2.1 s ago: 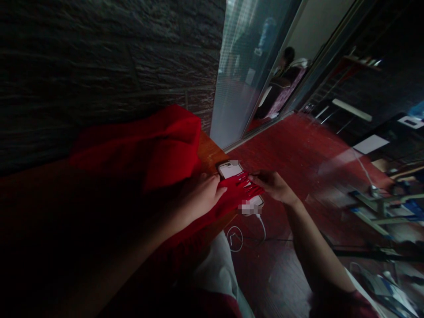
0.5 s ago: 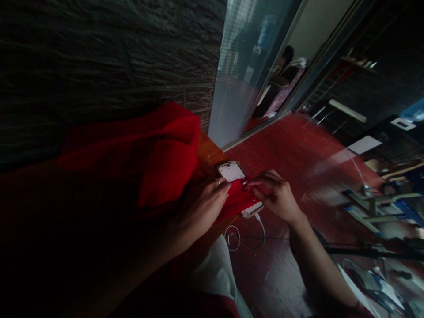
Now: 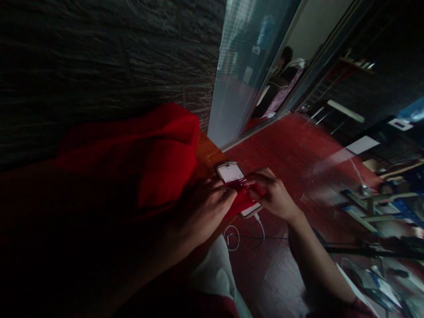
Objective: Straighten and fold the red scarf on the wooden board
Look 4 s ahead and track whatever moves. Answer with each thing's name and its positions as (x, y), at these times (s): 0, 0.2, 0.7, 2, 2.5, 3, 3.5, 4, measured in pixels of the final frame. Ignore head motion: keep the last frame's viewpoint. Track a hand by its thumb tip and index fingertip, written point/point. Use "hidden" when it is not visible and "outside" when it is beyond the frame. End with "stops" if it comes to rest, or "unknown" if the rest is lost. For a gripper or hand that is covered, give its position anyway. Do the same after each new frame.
long red fringed scarf: (199, 249) (202, 238) (192, 235) (190, 250) (188, 252) (189, 252) (188, 252) (185, 255)
left hand: (227, 198)/(234, 199) (221, 192)/(225, 190) (228, 190)/(226, 189) (241, 201)/(244, 200) (238, 197)/(245, 197) stops
right hand: (248, 190)/(243, 185) (246, 189)/(243, 185) (239, 188)/(235, 185) (250, 201)/(241, 193) (250, 201)/(247, 195) (252, 202)/(245, 196) (250, 197)/(248, 191) (252, 203)/(245, 192)

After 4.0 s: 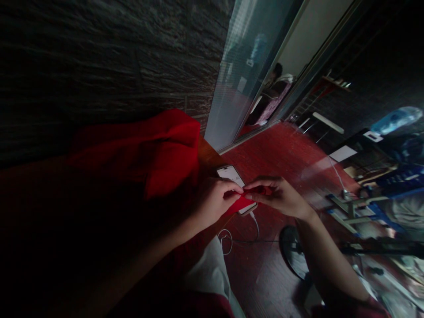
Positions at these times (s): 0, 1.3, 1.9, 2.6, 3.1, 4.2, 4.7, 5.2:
left hand: (238, 194)/(246, 194) (243, 196)/(250, 194) (238, 193)/(250, 191) (240, 192)/(250, 188) (245, 194)/(253, 189) (251, 203)/(259, 199) (252, 201)/(252, 195) (252, 204)/(247, 188)
right hand: (249, 199)/(243, 191) (254, 201)/(245, 188) (256, 212)/(256, 200) (253, 201)/(250, 194) (259, 200)/(254, 194) (258, 208)/(253, 185) (253, 210)/(250, 187) (253, 214)/(249, 188)

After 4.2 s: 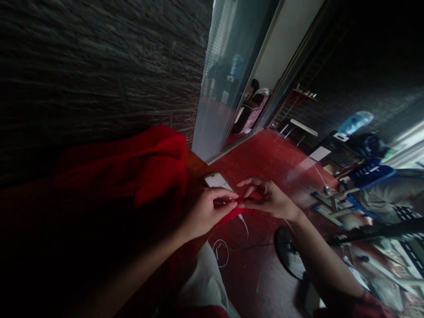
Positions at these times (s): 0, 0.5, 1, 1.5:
left hand: (235, 203)/(242, 200) (235, 202)/(235, 197) (236, 205)/(231, 191) (234, 204)/(233, 190)
right hand: (241, 207)/(236, 188) (238, 210)/(233, 190) (237, 213)/(233, 191) (242, 207)/(240, 203)

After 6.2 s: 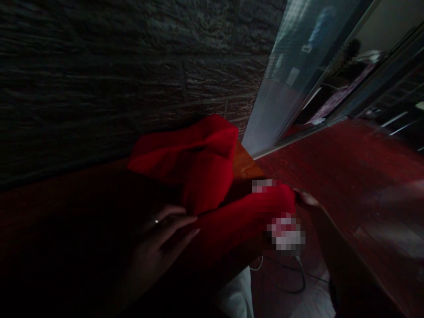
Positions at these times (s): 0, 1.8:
long red fringed scarf: (209, 243) (228, 232)
left hand: (191, 227)/(196, 221) (219, 206)/(231, 207)
right hand: (290, 189)/(288, 192) (308, 182)/(303, 184)

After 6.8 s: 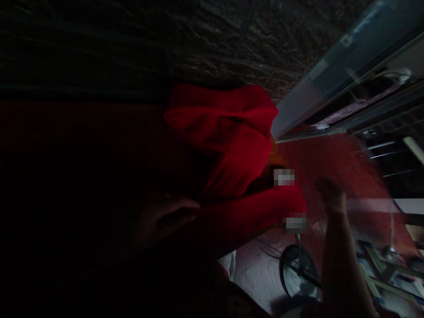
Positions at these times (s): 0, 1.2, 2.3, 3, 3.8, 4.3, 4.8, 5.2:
long red fringed scarf: (209, 228) (207, 230) (203, 231) (194, 240) (169, 251) (142, 257) (82, 279) (86, 278)
left hand: (193, 214)/(200, 207) (204, 209)/(200, 212) (199, 204)/(199, 210) (196, 210)/(202, 210) (173, 220)/(178, 223) (155, 225)/(147, 236) (79, 239)/(88, 242) (114, 238)/(123, 233)
right hand: (325, 178)/(323, 180) (255, 203)/(251, 200) (243, 202)/(241, 201) (231, 214)/(227, 206) (232, 215)/(230, 211) (230, 209)/(230, 206) (233, 213)/(235, 204) (181, 222)/(164, 219)

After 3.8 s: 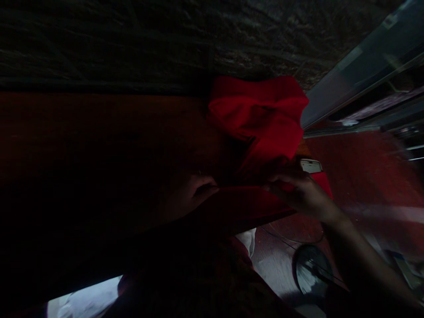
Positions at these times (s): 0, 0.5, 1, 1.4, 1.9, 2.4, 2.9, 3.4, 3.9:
long red fringed scarf: (215, 212) (195, 214) (157, 222) (162, 220) (166, 222) (166, 223) (166, 224) (168, 218) (158, 215)
left hand: (219, 188)/(219, 193) (205, 190)/(196, 200) (157, 192)/(158, 198) (177, 196)/(179, 195) (188, 191)/(197, 193) (192, 192)/(192, 198) (187, 194)/(184, 204) (169, 189)/(172, 186) (131, 189)/(141, 191)
right hand: (267, 189)/(265, 187) (263, 185)/(263, 185) (267, 189)/(266, 183) (229, 187)/(213, 186) (213, 193)/(204, 191) (211, 187)/(213, 190) (213, 191)/(217, 193) (215, 184)/(217, 184) (214, 187)/(213, 187)

